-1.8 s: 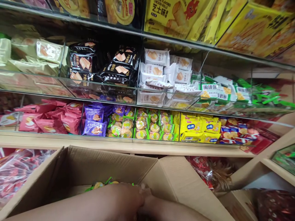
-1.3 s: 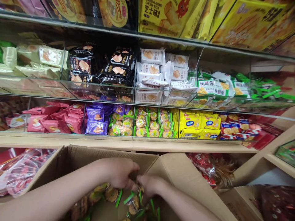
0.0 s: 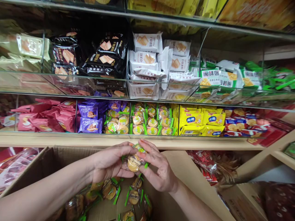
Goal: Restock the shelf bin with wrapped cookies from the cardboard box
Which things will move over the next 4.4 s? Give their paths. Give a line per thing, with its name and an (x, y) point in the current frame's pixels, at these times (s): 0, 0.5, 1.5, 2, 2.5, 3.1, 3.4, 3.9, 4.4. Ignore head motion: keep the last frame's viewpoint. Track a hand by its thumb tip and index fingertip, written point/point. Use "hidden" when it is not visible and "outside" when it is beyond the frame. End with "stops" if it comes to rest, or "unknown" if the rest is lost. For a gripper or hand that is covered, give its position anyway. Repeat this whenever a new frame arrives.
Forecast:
round cookie in green-edged clear wrapper: (141, 153) (143, 146) (145, 111) (143, 103) hidden hidden hidden hidden hidden
round cookie in green-edged clear wrapper: (133, 163) (134, 160) (134, 185) (132, 202) (132, 200) (136, 182) (131, 148) (143, 151) (143, 154)
left hand: (140, 149)/(138, 151) (142, 148)/(139, 145) (147, 178)/(146, 169) (141, 203)/(148, 187) (141, 202)/(148, 186) (139, 183)/(143, 163) (135, 148)/(135, 141) (136, 143)/(136, 146) (143, 157)/(139, 141)
right hand: (143, 170)/(139, 154) (147, 153)/(151, 146) (147, 113)/(149, 110) (144, 105)/(150, 100) (138, 97)/(140, 96) (138, 104)/(140, 109) (142, 136)/(141, 130) (147, 158)/(149, 151) (152, 154)/(152, 144)

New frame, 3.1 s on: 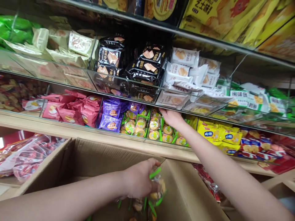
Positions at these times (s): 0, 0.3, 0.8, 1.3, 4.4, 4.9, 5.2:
round cookie in green-edged clear wrapper: (158, 187) (157, 151) (165, 156) (164, 159) hidden hidden hidden
left hand: (163, 189)/(162, 168) (164, 151)/(159, 145) (162, 147)/(158, 150) (168, 162)/(160, 145) unknown
right hand: (159, 108)/(159, 113) (167, 141)/(163, 135) (169, 164)/(170, 157) (173, 161)/(171, 150) unknown

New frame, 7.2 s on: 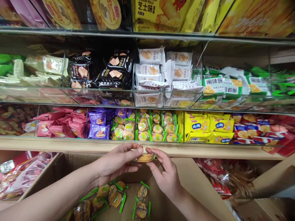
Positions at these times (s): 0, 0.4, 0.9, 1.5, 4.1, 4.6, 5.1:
left hand: (143, 151)/(143, 149) (143, 156)/(141, 140) (146, 160)/(138, 134) (144, 164)/(141, 143) unknown
right hand: (151, 164)/(151, 149) (152, 157)/(151, 145) (149, 162)/(154, 155) (147, 161)/(150, 149) (142, 180)/(142, 179) unknown

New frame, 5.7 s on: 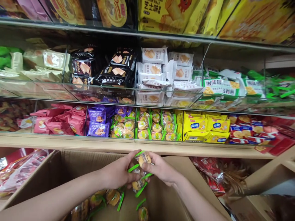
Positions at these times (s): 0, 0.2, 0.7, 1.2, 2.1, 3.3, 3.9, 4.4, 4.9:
round cookie in green-edged clear wrapper: (145, 160) (150, 154) (147, 155) (147, 158) hidden hidden hidden hidden hidden
round cookie in green-edged clear wrapper: (138, 183) (139, 177) (142, 173) (139, 180) (139, 189) (145, 158) (143, 163) (145, 159) (147, 160)
left hand: (142, 177)/(142, 151) (140, 168)/(140, 151) (145, 154)/(147, 158) (147, 161)/(148, 165) (149, 177)/(146, 170) (144, 151)/(141, 138) (141, 152)/(140, 151) (149, 162)/(143, 144) (148, 159)/(143, 143)
right hand: (142, 164)/(139, 160) (152, 150)/(148, 152) (156, 163)/(146, 153) (146, 168)/(147, 150) (158, 126)/(156, 124) (217, 76)/(213, 65) (146, 166)/(143, 159) (151, 164)/(153, 150) (146, 169)/(148, 157)

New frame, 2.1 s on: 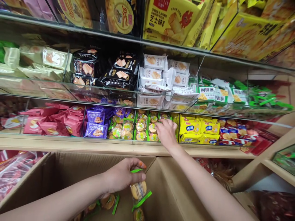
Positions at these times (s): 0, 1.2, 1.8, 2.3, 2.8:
round cookie in green-edged clear wrapper: (139, 189) (145, 158) (144, 163) (145, 159) (147, 161)
left hand: (149, 176)/(145, 170) (145, 151)/(141, 139) (142, 152)/(140, 152) (150, 162)/(142, 145) (149, 159)/(142, 144)
right hand: (156, 127)/(155, 126) (214, 86)/(210, 77) (146, 166)/(143, 159) (151, 165)/(152, 151) (146, 169)/(147, 157)

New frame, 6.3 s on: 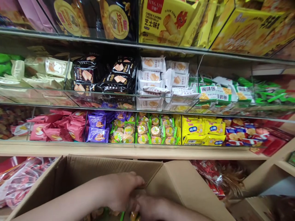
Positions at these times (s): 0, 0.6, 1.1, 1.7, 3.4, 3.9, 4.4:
round cookie in green-edged clear wrapper: hidden (145, 163) (151, 158) (147, 160) hidden hidden hidden
round cookie in green-edged clear wrapper: hidden (138, 169) (136, 165) (136, 166) (141, 200) (140, 200) (138, 180)
left hand: (138, 212)/(146, 185) (150, 172)/(151, 158) (148, 162)/(144, 160) (151, 160)/(144, 161) (151, 213)/(150, 203) (150, 212)/(148, 203) (147, 169)/(145, 175)
right hand: outside/(131, 208) (149, 167)/(144, 160) (154, 159)/(151, 157) (153, 159)/(150, 161) unknown

